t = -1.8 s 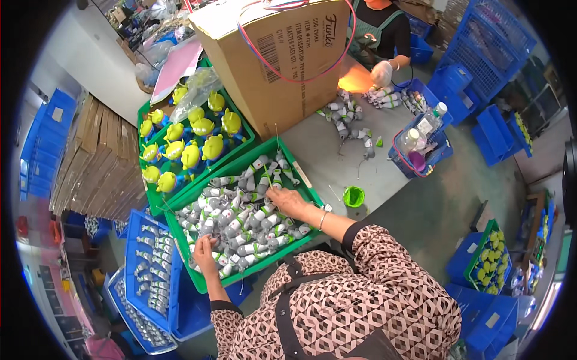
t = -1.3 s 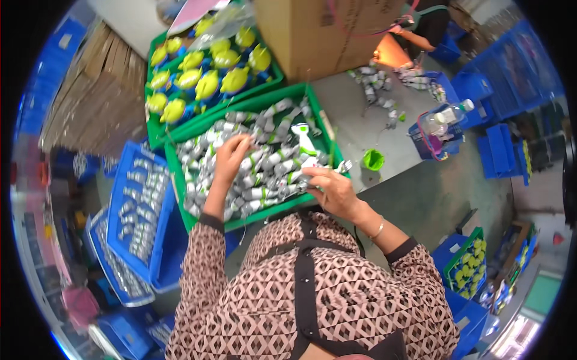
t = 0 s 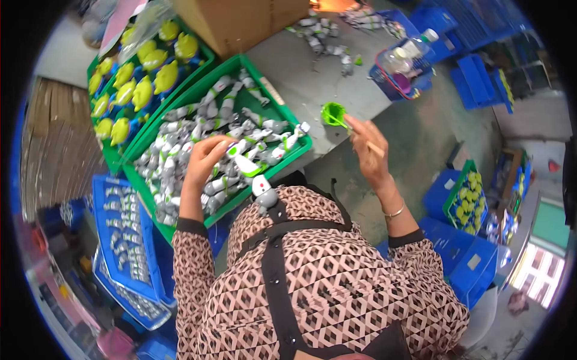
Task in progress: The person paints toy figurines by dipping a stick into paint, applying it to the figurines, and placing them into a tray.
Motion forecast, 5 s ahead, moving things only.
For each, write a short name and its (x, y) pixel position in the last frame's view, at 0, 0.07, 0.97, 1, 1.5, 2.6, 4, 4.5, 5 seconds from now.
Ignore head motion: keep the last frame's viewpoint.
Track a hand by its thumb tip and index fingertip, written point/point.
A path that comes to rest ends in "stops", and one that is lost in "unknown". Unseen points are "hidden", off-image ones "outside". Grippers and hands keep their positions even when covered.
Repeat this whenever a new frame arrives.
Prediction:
wooden paint stick with green tip: (356, 134) (368, 127) (342, 118) (342, 118) (342, 116) (288, 156) (277, 162) stops
right hand: (353, 139)/(349, 124) (367, 126)/(365, 115) (349, 121)/(348, 118) (349, 121)/(348, 118) (347, 120)/(347, 117) (301, 162)/(298, 155) (285, 164)/(281, 158) stops

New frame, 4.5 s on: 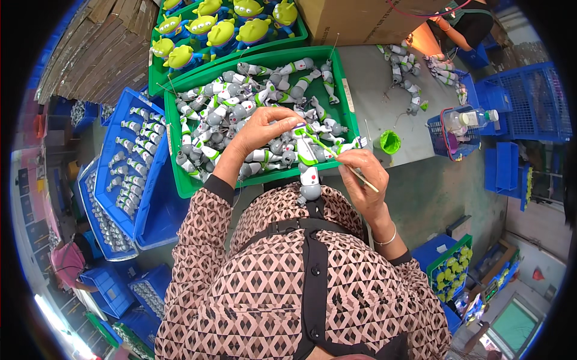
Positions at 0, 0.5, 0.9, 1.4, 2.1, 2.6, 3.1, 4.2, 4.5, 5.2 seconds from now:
wooden paint stick with green tip: (341, 161) (341, 163) (343, 153) (301, 164) (155, 167) (129, 196) (139, 195) (386, 105) (360, 99) (378, 95)
white, green and grey figurine arm: (307, 162) (304, 161) (302, 160) (270, 167) (143, 182) (134, 208) (149, 209) hidden hidden hidden
white, green and grey figurine arm: (347, 147) (347, 147) (347, 147) (347, 147) (347, 147) (347, 147) (347, 147) (347, 147) (347, 147) (394, 107)
right hand: (346, 167)/(348, 160) (347, 168)/(349, 162) (331, 179)/(340, 156) (298, 189)/(295, 161) (166, 180)/(148, 167) (146, 196)/(132, 198) (156, 193)/(144, 196) (383, 116)/(383, 110) (364, 123)/(363, 115) (380, 117)/(379, 108)

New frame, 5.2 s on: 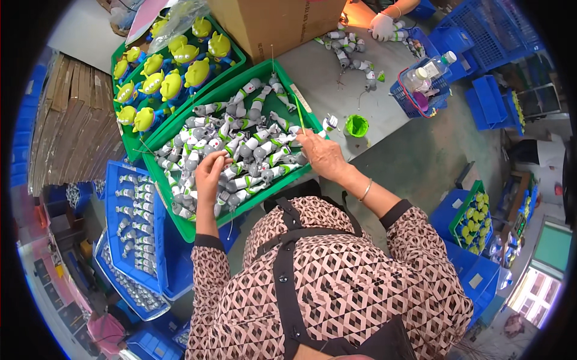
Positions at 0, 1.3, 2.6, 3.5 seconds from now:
wooden paint stick with green tip: (302, 124) (318, 152) (353, 147) (271, 217)
white, green and grey figurine arm: (323, 132) (256, 198) (237, 214) (263, 204)
left hand: (224, 158)/(229, 153) (246, 162)/(254, 163) (229, 185)/(237, 184) (234, 185)/(242, 184)
right hand: (312, 148)/(306, 140) (327, 172)/(319, 161) (359, 150)/(360, 148) (277, 218)/(273, 215)

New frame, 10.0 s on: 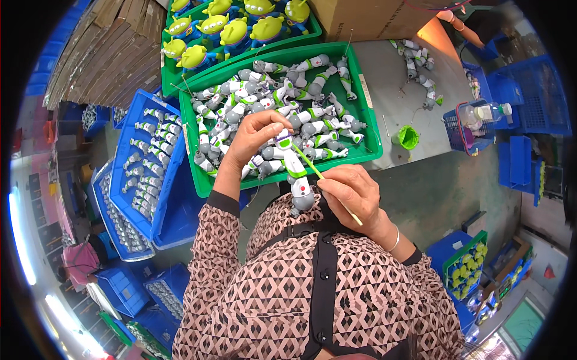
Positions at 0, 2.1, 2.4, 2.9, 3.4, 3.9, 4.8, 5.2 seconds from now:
wooden paint stick with green tip: (325, 182) (415, 145) (411, 143) (431, 149) (347, 183) (334, 183) stops
right hand: (332, 187)/(329, 181) (418, 150)/(419, 148) (414, 149)/(414, 147) (433, 154)/(433, 151) (353, 187)/(353, 179) (339, 188)/(338, 178) unknown

